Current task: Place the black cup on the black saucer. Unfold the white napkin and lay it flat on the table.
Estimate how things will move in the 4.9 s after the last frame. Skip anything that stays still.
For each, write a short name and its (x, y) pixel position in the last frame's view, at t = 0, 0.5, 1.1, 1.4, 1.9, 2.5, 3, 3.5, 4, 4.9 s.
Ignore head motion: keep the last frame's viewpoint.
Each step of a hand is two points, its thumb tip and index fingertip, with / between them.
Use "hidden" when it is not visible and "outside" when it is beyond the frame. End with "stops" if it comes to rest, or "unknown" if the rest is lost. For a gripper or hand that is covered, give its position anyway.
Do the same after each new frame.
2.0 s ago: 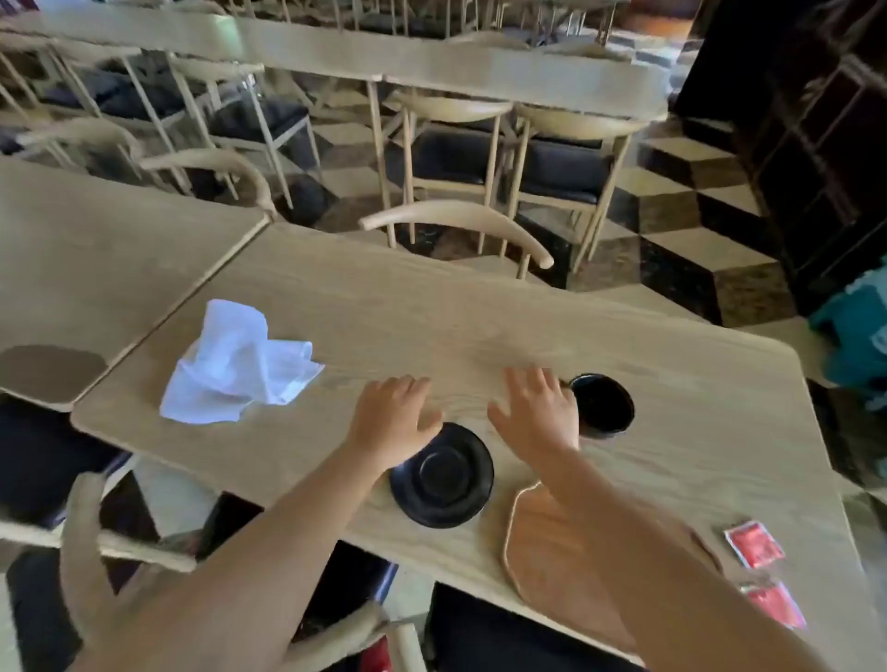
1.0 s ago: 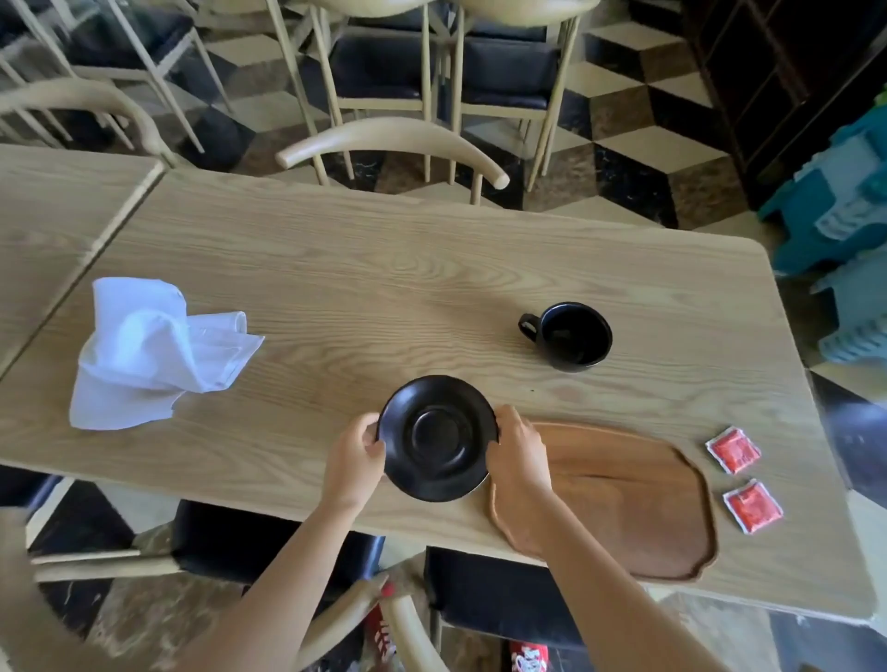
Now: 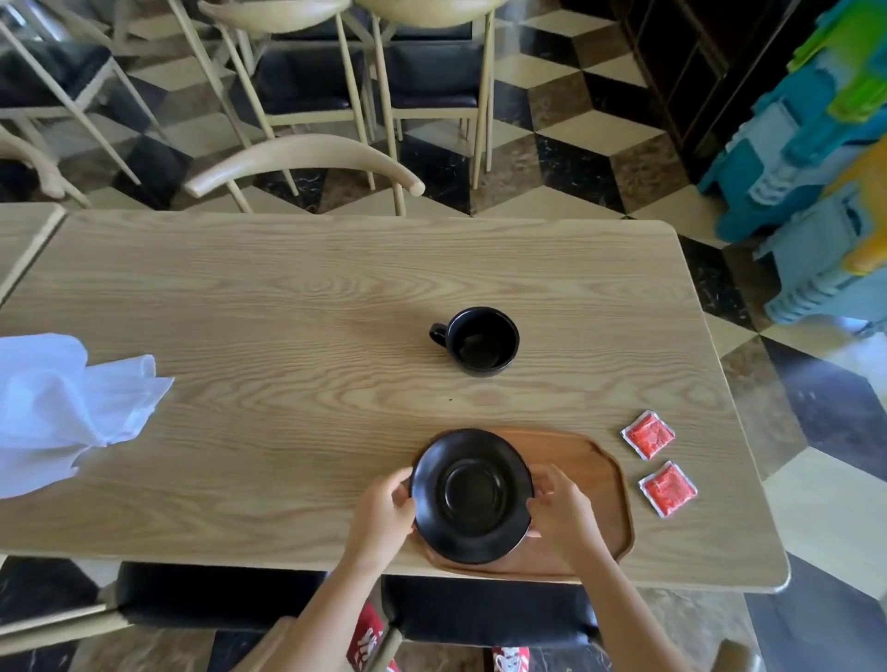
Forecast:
black cup: (482, 341) (482, 341) (479, 355) (481, 358) (475, 435) (473, 487) stops
left hand: (410, 499)/(413, 470) (431, 398)/(461, 355) (448, 370)/(444, 336) (449, 364)/(444, 346) (435, 447)/(429, 417) (434, 499)/(429, 464) (436, 496)/(428, 460) (358, 520)/(341, 533) outside outside
right hand: (531, 503)/(517, 478) (505, 401)/(492, 351) (502, 372)/(513, 339) (509, 368)/(511, 348) (510, 453)/(510, 421) (505, 501)/(512, 463) (499, 503)/(516, 468) (417, 492)/(436, 486) (126, 655)/(147, 590) (5, 530)/outside

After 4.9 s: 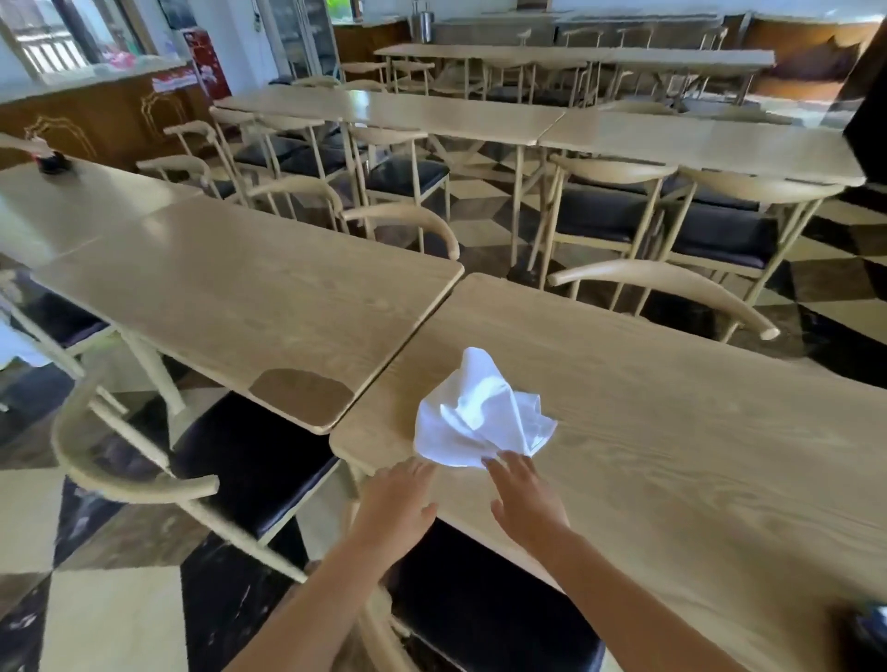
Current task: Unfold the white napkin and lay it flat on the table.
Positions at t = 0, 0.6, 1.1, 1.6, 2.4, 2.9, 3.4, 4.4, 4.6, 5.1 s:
white cloth napkin: (480, 414) (483, 419) (493, 391) (526, 448) (555, 389) (636, 262) (578, 411) (562, 464) stops
left hand: (438, 486)/(439, 450) (439, 475)/(441, 464) (493, 372)/(481, 387) (523, 339)/(519, 348) (508, 285)/(500, 293) (518, 144)/(524, 153) (461, 406)/(459, 413) (546, 503)/(555, 471) (540, 522)/(548, 483) (521, 461)/(516, 424)
right hand: (501, 494)/(485, 454) (491, 446)/(485, 453) (492, 383)/(483, 363) (537, 364)/(545, 335) (720, 266)/(709, 270) (871, 172)/(848, 170) (683, 517)/(665, 491) (582, 524)/(599, 488) (569, 533)/(586, 497) (637, 557)/(660, 526)

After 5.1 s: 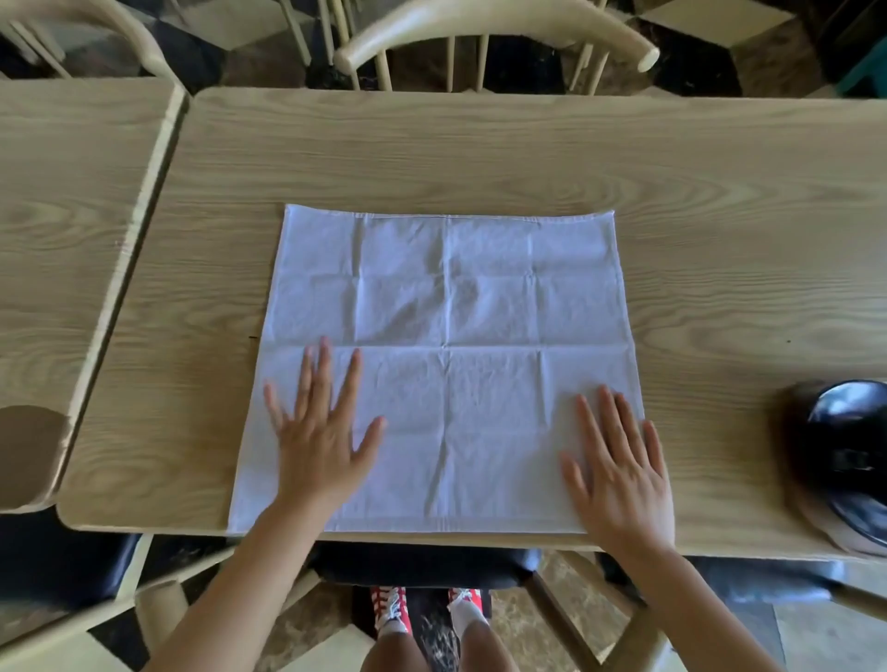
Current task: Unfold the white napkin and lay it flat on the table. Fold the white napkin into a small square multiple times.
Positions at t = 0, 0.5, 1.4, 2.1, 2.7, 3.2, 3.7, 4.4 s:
white cloth napkin: (446, 360) (446, 360) (446, 360) (446, 360) (446, 360) (445, 371) (442, 445) (442, 384)
left hand: (382, 411)/(357, 350) (402, 298)/(403, 242) (370, 271)/(366, 216) (372, 268)/(363, 220) (336, 537)/(346, 461) (299, 524)/(299, 530) (268, 581)/(258, 576) (307, 318)/(317, 320)
right hand: (568, 453)/(584, 397) (567, 451)/(584, 396) (443, 281)/(446, 236) (546, 263)/(558, 211) (572, 537)/(564, 455) (602, 538)/(600, 533) (639, 566)/(640, 563) (580, 329)/(581, 325)

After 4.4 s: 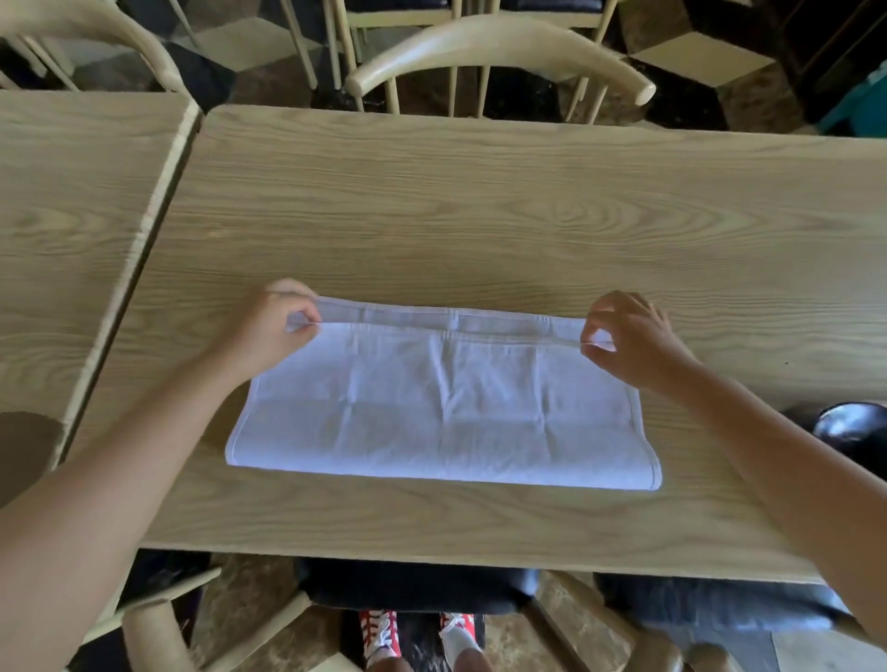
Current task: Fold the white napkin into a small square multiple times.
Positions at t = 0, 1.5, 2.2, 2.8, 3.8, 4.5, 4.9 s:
white cloth napkin: (446, 399) (451, 404) (451, 404) (451, 404) (446, 408) (467, 427) (448, 430)
left hand: (312, 330)/(323, 332) (469, 390)/(461, 332) (466, 386)/(458, 327) (394, 437)/(375, 377) (468, 406)/(444, 342) (494, 411)/(455, 352) (535, 308)/(530, 313)
right hand: (585, 347)/(585, 343) (538, 370)/(557, 325) (574, 445)/(590, 395) (575, 447)/(590, 395) (658, 454)/(666, 453) (670, 421)/(667, 424) (523, 418)/(520, 428)

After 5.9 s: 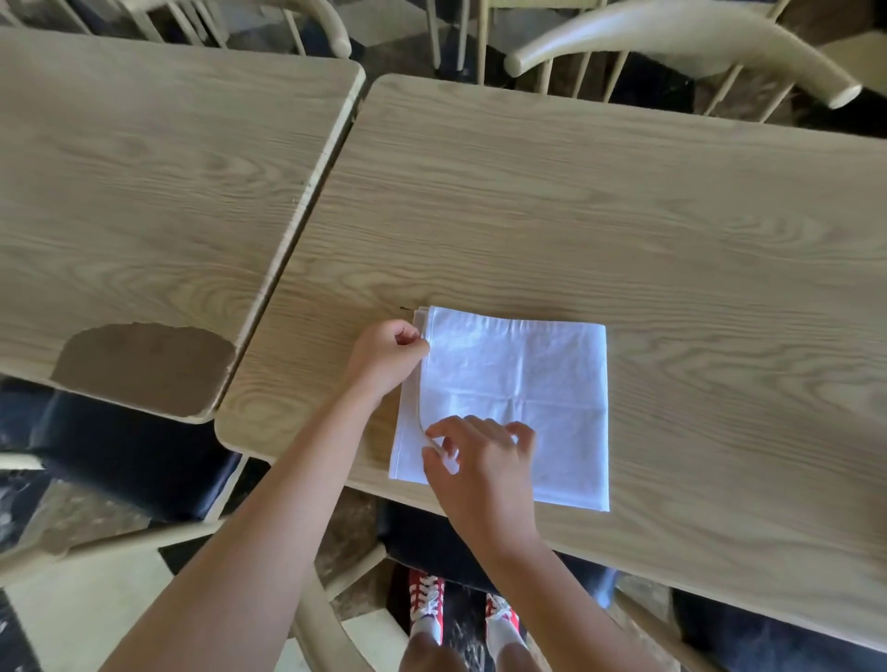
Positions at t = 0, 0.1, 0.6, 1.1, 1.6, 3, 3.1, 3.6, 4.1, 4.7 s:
white cloth napkin: (507, 407) (506, 405) (501, 404) (509, 412) (561, 433) (561, 433) (561, 433) (556, 479) (567, 437) (567, 423)
left hand: (421, 346)/(424, 349) (417, 344)/(422, 347) (403, 348)/(407, 344) (422, 354)/(417, 318) (560, 394)/(570, 344) (514, 508)/(510, 434) (493, 528)/(501, 444) (430, 492)/(479, 466) (478, 436)/(464, 436) (478, 404)/(459, 376)
right hand: (434, 454)/(424, 451) (428, 451)/(420, 447) (412, 461)/(402, 461) (492, 423)/(499, 376) (588, 404)/(608, 357) (628, 506)/(645, 452) (614, 545)/(641, 463) (653, 557)/(644, 501) (677, 497)/(661, 496) (674, 465)/(694, 451)

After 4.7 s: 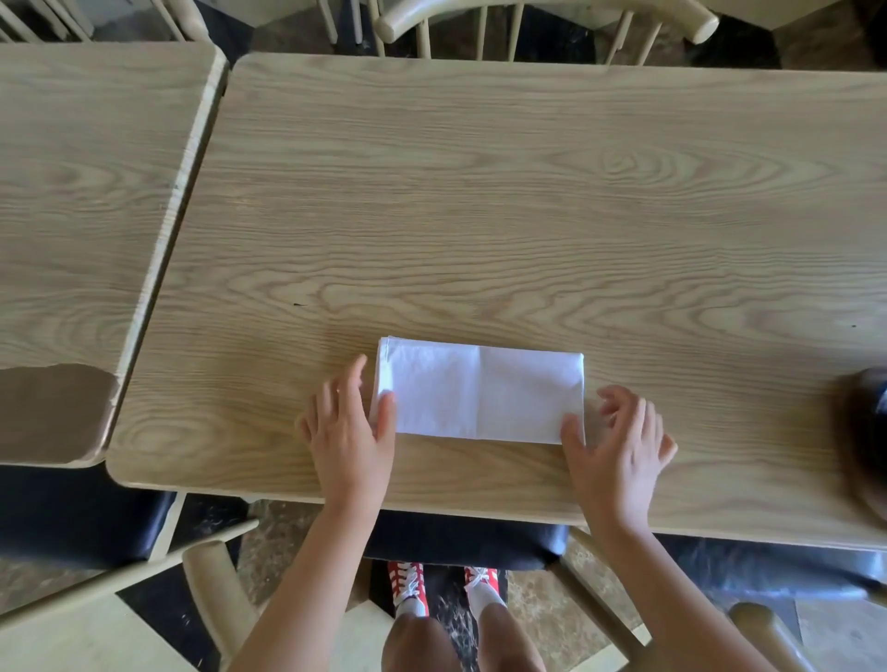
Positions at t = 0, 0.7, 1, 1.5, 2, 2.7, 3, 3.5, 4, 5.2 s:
white cloth napkin: (480, 392) (483, 393) (486, 395) (505, 403) (506, 403) (507, 394) (507, 397) (509, 346) (508, 347) (512, 382)
left hand: (383, 390)/(362, 365) (443, 398)/(425, 341) (445, 393)/(439, 330) (507, 351)/(547, 329) (434, 462)/(486, 412) (460, 418)/(481, 402) (453, 417)/(480, 401) (469, 353)/(464, 354) (484, 350)/(511, 302) (470, 373)/(463, 405)
right hand: (576, 414)/(595, 397) (533, 406)/(544, 351) (534, 429)/(554, 373) (503, 562)/(512, 498) (530, 494)/(522, 478) (524, 488)/(530, 437) (564, 428)/(528, 406) (545, 361)/(545, 362) (537, 354)/(537, 306) (563, 369)/(576, 358)

